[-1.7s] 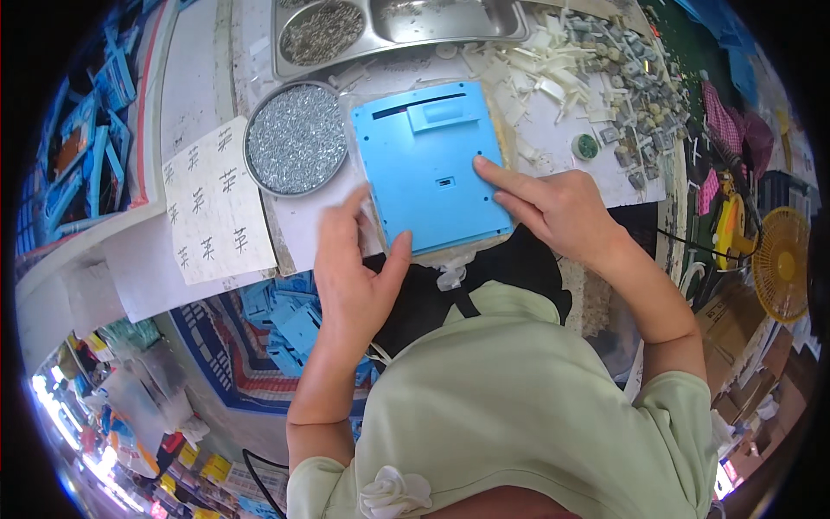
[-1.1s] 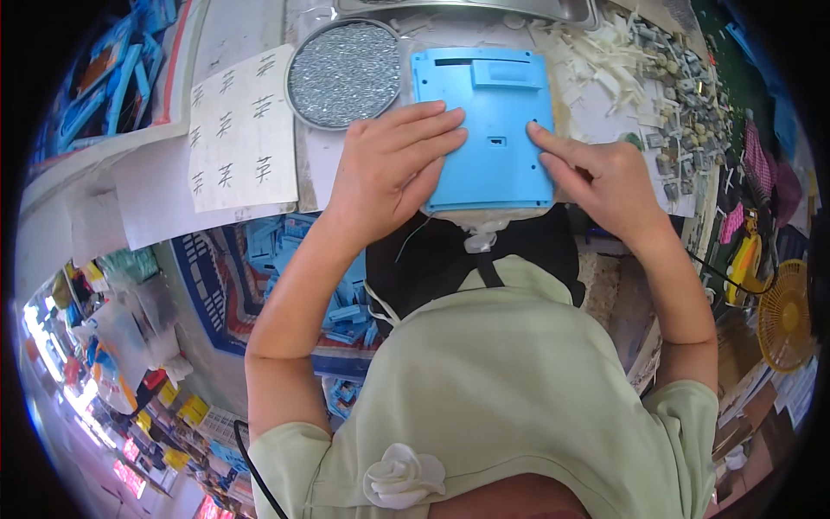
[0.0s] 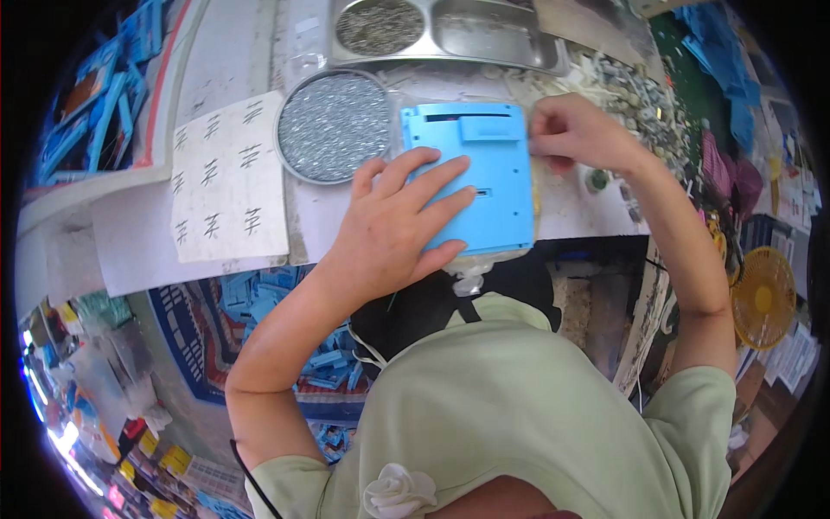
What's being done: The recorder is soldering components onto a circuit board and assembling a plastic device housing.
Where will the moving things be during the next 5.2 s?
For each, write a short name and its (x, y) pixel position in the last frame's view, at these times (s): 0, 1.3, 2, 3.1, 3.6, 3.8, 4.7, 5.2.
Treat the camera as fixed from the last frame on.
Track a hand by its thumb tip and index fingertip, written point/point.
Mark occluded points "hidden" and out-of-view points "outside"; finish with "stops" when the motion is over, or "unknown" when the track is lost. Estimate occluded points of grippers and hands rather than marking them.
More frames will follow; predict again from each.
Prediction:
gray electric screwdriver: hidden hidden hidden hidden hidden hidden (718, 214) (706, 258)
left hand: (447, 245)/(466, 196) (411, 145)/(404, 142) (402, 150)/(403, 141) (489, 224)/(493, 215) (502, 223)/(509, 211) (427, 187)/(426, 165) (447, 196)/(452, 189) (494, 245)/(492, 242)
right hand: (533, 136)/(545, 137) (516, 92)/(514, 91) (486, 82)/(485, 75) (516, 179)/(523, 172) (524, 183)/(523, 164) (587, 90)/(591, 62) (711, 247)/(704, 117) (672, 329)/(686, 237)

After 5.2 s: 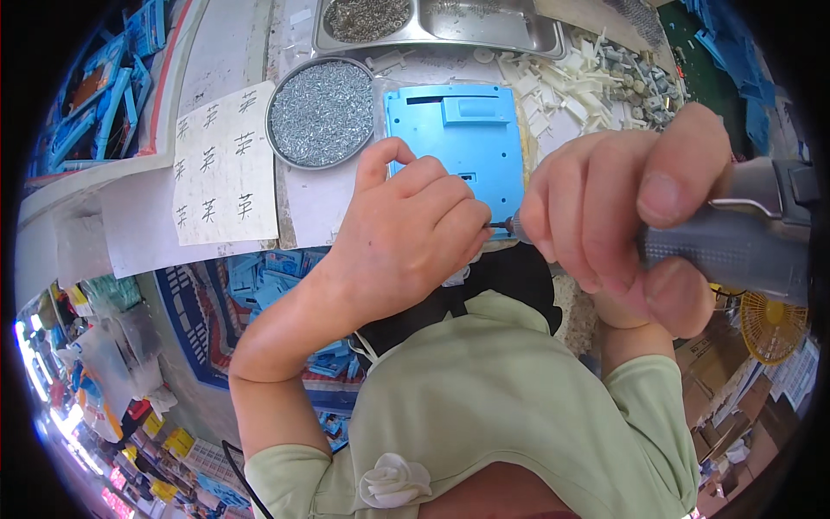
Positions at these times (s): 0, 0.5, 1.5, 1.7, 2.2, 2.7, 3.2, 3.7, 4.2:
gray electric screwdriver: (694, 231) (680, 226) (639, 309) (664, 274) (668, 205) (672, 85) (608, 35) (616, 53) (488, 105)
left hand: (472, 230)/(468, 226) (476, 230)/(463, 234) (465, 215)/(459, 208) (463, 214)/(455, 207) (466, 217)/(463, 206) (467, 218)/(463, 208) (467, 227)/(464, 213) (462, 205)/(462, 198) (433, 208)/(422, 202)
right hand: (650, 327)/(663, 200) (626, 313)/(625, 185) (544, 288)/(571, 263) (577, 282)/(596, 255) (569, 217)/(592, 186) (589, 82)/(602, 72) (528, 40)/(545, 42) (668, 130)/(610, 37) (461, 214)/(448, 127)

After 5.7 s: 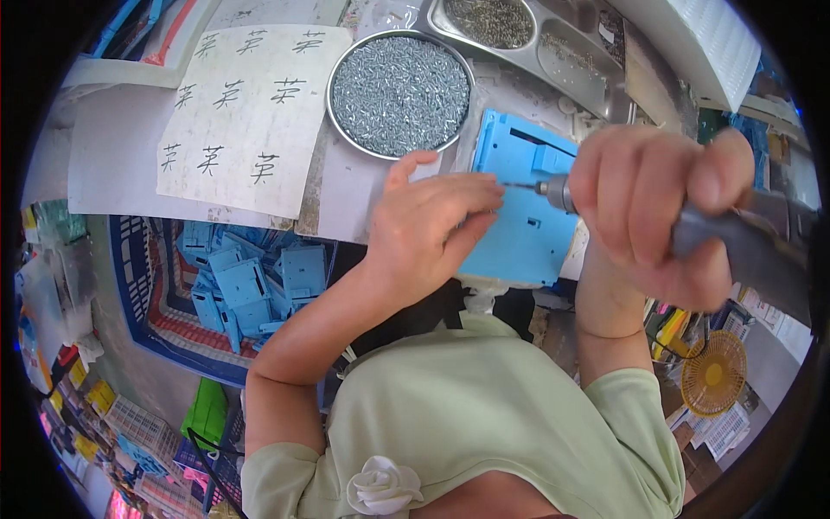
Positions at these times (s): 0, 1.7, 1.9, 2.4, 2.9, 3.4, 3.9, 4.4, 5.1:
closed blue plastic housing: (524, 201) (524, 201) (524, 201) (524, 201) (524, 201) (534, 210) (226, 279) hidden hidden
gray electric screwdriver: (713, 236) (636, 399) (574, 442) (626, 460) (766, 335) (752, 386) (794, 328) (808, 292) hidden
left hand: (484, 217)/(486, 209) (463, 256)/(467, 244) (439, 260)/(484, 214) (451, 210)/(494, 193) (504, 233)/(536, 221) (539, 187)/(552, 159) (217, 304)/(209, 311) unknown
right hand: (664, 231)/(652, 159) (618, 389)/(612, 318) (555, 374)/(555, 306) (532, 355)/(550, 317) (654, 211)/(662, 193) (660, 293)/(660, 264) (731, 235)/(725, 205) (728, 221)/(718, 176) (686, 247)/(700, 205)

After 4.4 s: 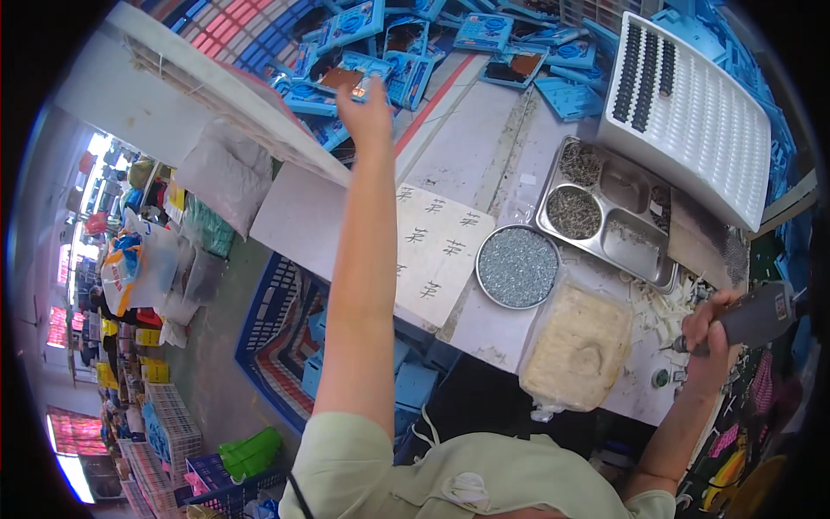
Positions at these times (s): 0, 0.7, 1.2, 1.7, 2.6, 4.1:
gray electric screwdriver: (750, 322) (799, 245) stops
open blue housing with circuit board: (351, 77) (434, 113) (581, 354) (579, 349) stops
left hand: (374, 76)/(354, 85) (396, 135)/(407, 133) (524, 344)/(516, 293) (532, 335)/(535, 291) (552, 392)/(561, 380) (533, 362)/(531, 351)
right hand: (719, 325)/(718, 295) (688, 356)/(700, 322) (601, 325)/(597, 309) (596, 330)/(610, 306) (574, 408)/(601, 383) (546, 381)/(553, 363)

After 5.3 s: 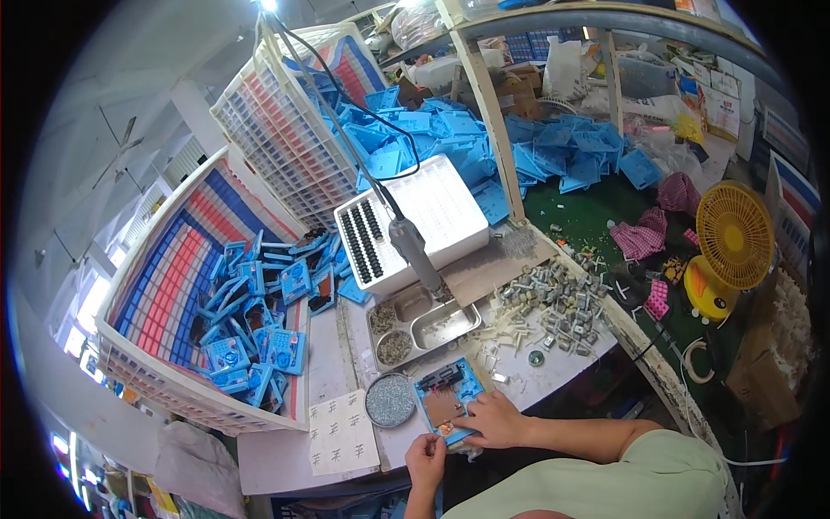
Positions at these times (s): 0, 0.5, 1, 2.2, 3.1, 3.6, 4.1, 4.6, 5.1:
left hand: (441, 439)/(438, 440) (442, 439)/(439, 441) (445, 440)/(442, 441) (445, 444)/(442, 445) (443, 442)/(441, 444) (443, 449)/(434, 448) (447, 453)/(445, 454) (453, 455)/(453, 459) (451, 456)/(443, 451)
right hand: (468, 441)/(458, 424) (469, 441)/(459, 423) (473, 442)/(460, 423) (472, 443)/(461, 424) (437, 161)/(434, 125) (442, 353)/(435, 336) (463, 443)/(451, 433) (455, 447)/(450, 438) (461, 451)/(453, 439)

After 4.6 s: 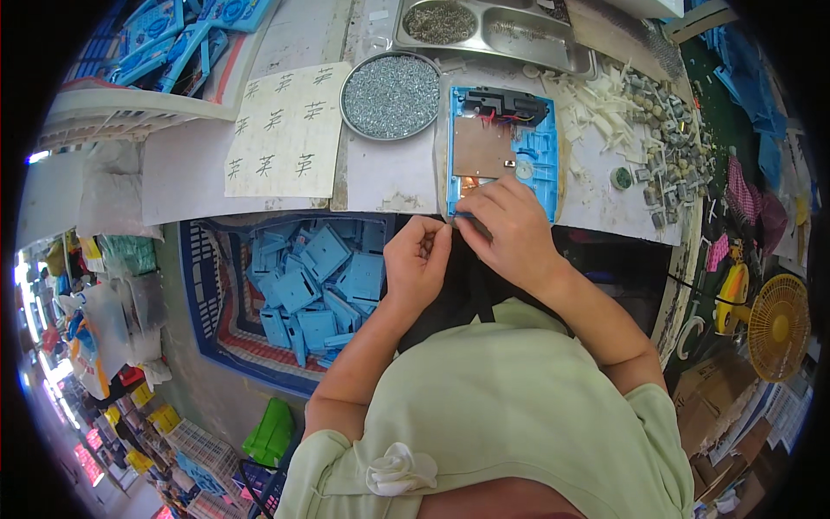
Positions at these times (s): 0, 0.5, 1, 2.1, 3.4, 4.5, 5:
small round black component: hidden hidden hidden hidden (566, 175) (519, 196) (519, 199)
left hand: (448, 231)/(445, 236) (447, 234)/(443, 222) (447, 233)/(452, 220) (442, 224)/(446, 211) (431, 227)/(435, 210) (442, 230)/(450, 214) (442, 229)/(450, 214)
right hand: (463, 225)/(466, 209) (464, 231)/(466, 212) outside (670, 24)/(669, 21) (571, 183)/(574, 168) (529, 205)/(533, 194) (532, 204)/(535, 193)

